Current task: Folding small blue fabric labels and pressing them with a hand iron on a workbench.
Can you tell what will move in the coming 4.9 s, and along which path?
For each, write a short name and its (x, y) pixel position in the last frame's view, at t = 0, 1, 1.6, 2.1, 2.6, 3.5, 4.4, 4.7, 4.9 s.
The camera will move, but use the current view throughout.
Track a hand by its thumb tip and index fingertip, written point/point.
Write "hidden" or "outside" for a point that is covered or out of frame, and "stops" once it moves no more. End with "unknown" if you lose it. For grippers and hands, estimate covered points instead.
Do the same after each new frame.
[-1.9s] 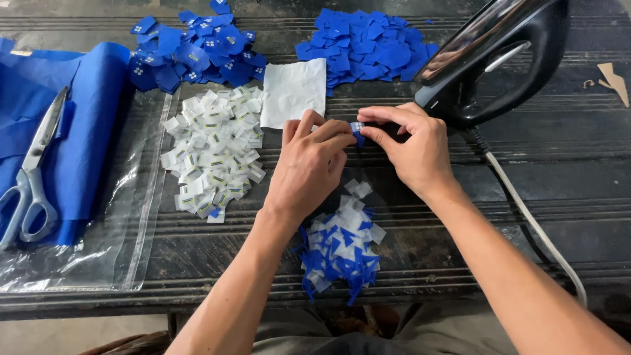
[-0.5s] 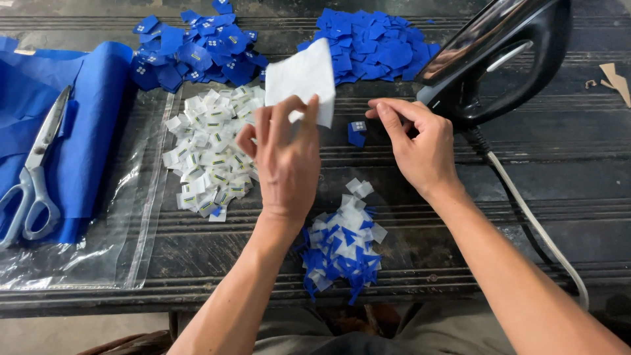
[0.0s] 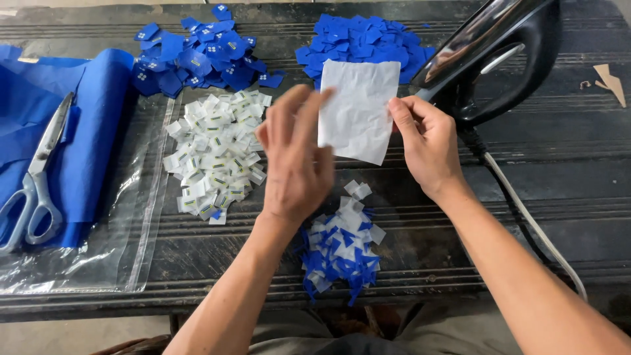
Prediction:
white pressing sheet: (357, 109) (357, 149) (358, 145) (361, 151) stops
black hand iron: (487, 63) (487, 63) (487, 63) (487, 63) (487, 63) (493, 50) (448, 126) (453, 132) (455, 135)
left hand: (312, 147)/(328, 88) (332, 135)/(328, 118) (326, 133)/(322, 111) (349, 148)/(345, 126) (347, 142)/(345, 124) (352, 144)/(344, 126) stops
right hand: (394, 100)/(383, 121) (383, 115)/(386, 129) (381, 115)/(389, 121) (373, 131)/(377, 120) (370, 133)/(375, 121) (496, 71)/(524, 82) (423, 80)/(469, 87) (421, 99)/(472, 102) (420, 107)/(477, 111)

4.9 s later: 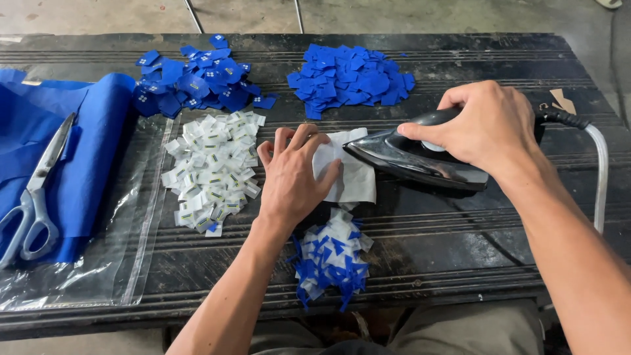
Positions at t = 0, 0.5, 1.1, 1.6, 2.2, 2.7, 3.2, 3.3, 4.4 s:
white pressing sheet: (351, 170) (351, 170) (351, 170) (351, 170) (351, 170) (344, 161) (346, 161) (346, 161) (344, 149)
black hand iron: (431, 151) (430, 151) (425, 150) (438, 139) (436, 72) (445, 80) (446, 81) (446, 81) (446, 89)
left hand: (340, 162)/(328, 145) (340, 163)/(329, 145) (339, 163)/(329, 146) (340, 163)/(329, 146) (337, 161)/(328, 143) (338, 161)/(331, 137) (354, 181)/(341, 151) (360, 185)/(344, 151) (348, 170)/(344, 158)
right hand: (399, 127)/(449, 130) (398, 125)/(446, 129) (394, 127)/(442, 128) (406, 111)/(445, 112) (483, 46)/(471, 59) (497, 72)/(477, 91) (494, 71)/(474, 92) (495, 73)/(472, 93) (370, 144)/(367, 143)

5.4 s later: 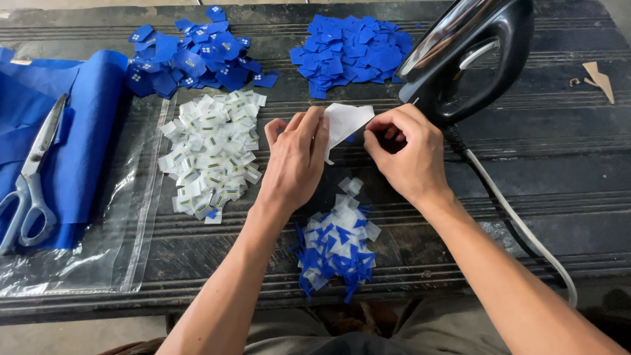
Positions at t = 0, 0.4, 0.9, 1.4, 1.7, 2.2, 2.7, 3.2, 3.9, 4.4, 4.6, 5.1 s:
white pressing sheet: (343, 121) (330, 98) (275, 89) (276, 106) stops
left hand: (323, 123)/(331, 128) (304, 115)/(318, 100) (286, 119)/(300, 102) (321, 134)/(327, 115) (343, 144)/(339, 127) (342, 142)/(344, 102) (345, 132)/(335, 89) (349, 132)/(335, 100) (341, 130)/(328, 96) stops
right hand: (368, 133)/(369, 130) (355, 138)/(356, 134) (350, 140)/(354, 132) (355, 135)/(356, 128) (354, 136)/(353, 118) (355, 139)/(353, 120) (361, 137)/(355, 115) (362, 127)/(362, 108) (356, 130)/(358, 124) (348, 135)/(352, 128) stops

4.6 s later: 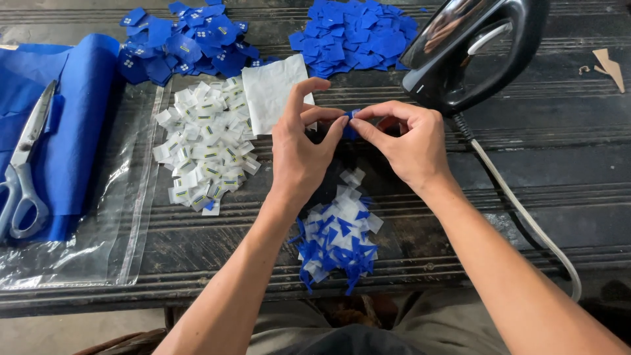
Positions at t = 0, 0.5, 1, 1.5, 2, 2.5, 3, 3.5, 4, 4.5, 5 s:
left hand: (344, 121)/(329, 86) (343, 120)/(329, 84) (343, 119)/(328, 84) (340, 119)/(327, 83) (340, 120)/(327, 84) (339, 120)/(328, 85) (355, 123)/(357, 108) (357, 123)/(358, 112) (354, 120)/(352, 117) (349, 127)/(350, 123) (311, 136)/(308, 108)
right hand: (351, 123)/(355, 116) (352, 122)/(356, 113) (352, 119)/(354, 110) (351, 120)/(354, 111) (354, 119)/(356, 112) (356, 118)/(359, 101) (360, 114)/(363, 100) (357, 119)/(362, 101) (356, 121)/(359, 102) (360, 116)/(366, 110) (358, 122)/(362, 117)

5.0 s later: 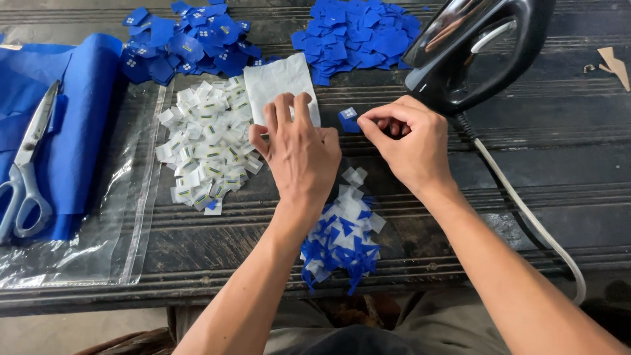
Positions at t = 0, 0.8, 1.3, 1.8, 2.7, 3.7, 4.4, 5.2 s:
white pressing sheet: (280, 87) (356, 121) (355, 131) (355, 131) (355, 131) (355, 131) (355, 131) (355, 119)
black hand iron: (479, 48) (479, 48) (479, 48) (482, 34) (452, 119) (448, 122) (459, 105) (500, 41)
left hand: (313, 136)/(309, 107) (360, 140)/(369, 117) (351, 135)/(335, 116) (352, 132)/(339, 117) (343, 142)/(332, 117) (343, 144)/(333, 116) (343, 141)/(332, 114) (361, 163)/(354, 112)
right hand: (359, 121)/(364, 116) (374, 107)/(378, 118) (422, 97)/(433, 97) (513, 38)/(514, 50) (425, 65)/(464, 73) (411, 74)/(450, 92) (425, 50)/(460, 55) (589, 11)/(537, 47)

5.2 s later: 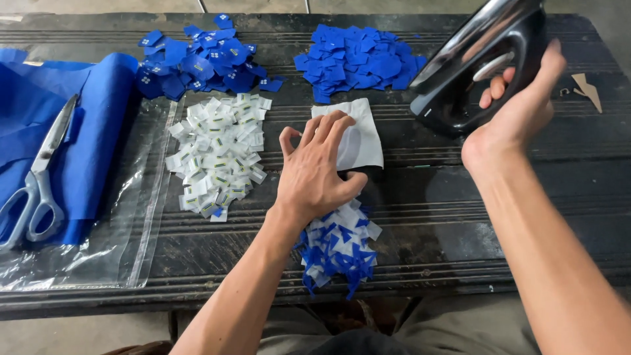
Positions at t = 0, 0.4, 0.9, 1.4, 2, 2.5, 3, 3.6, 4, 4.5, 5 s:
white pressing sheet: (353, 135) (355, 128) (344, 111) (299, 112) (284, 112) stops
small translucent backing film: hidden hidden hidden (345, 128) (350, 132) hidden hidden (362, 125) (351, 186) stops
left hand: (359, 175)/(352, 128) (348, 156)/(352, 132) (334, 127)/(341, 116) (310, 149)/(305, 115) (335, 143)/(329, 135) (343, 141)/(337, 135) (342, 139)/(338, 138) (338, 136)/(334, 137) (329, 131)/(327, 135) (329, 130)/(327, 134) (335, 135)/(333, 137)
right hand: (551, 47)/(511, 75) (568, 87)/(566, 97) (362, 150)/(350, 135) (360, 150)/(355, 143) (351, 141)/(353, 126) (349, 139)/(348, 128) (348, 139)/(346, 131) (365, 120)/(357, 124) (357, 185)/(357, 180) (355, 189)/(359, 190) (342, 138)/(346, 112)

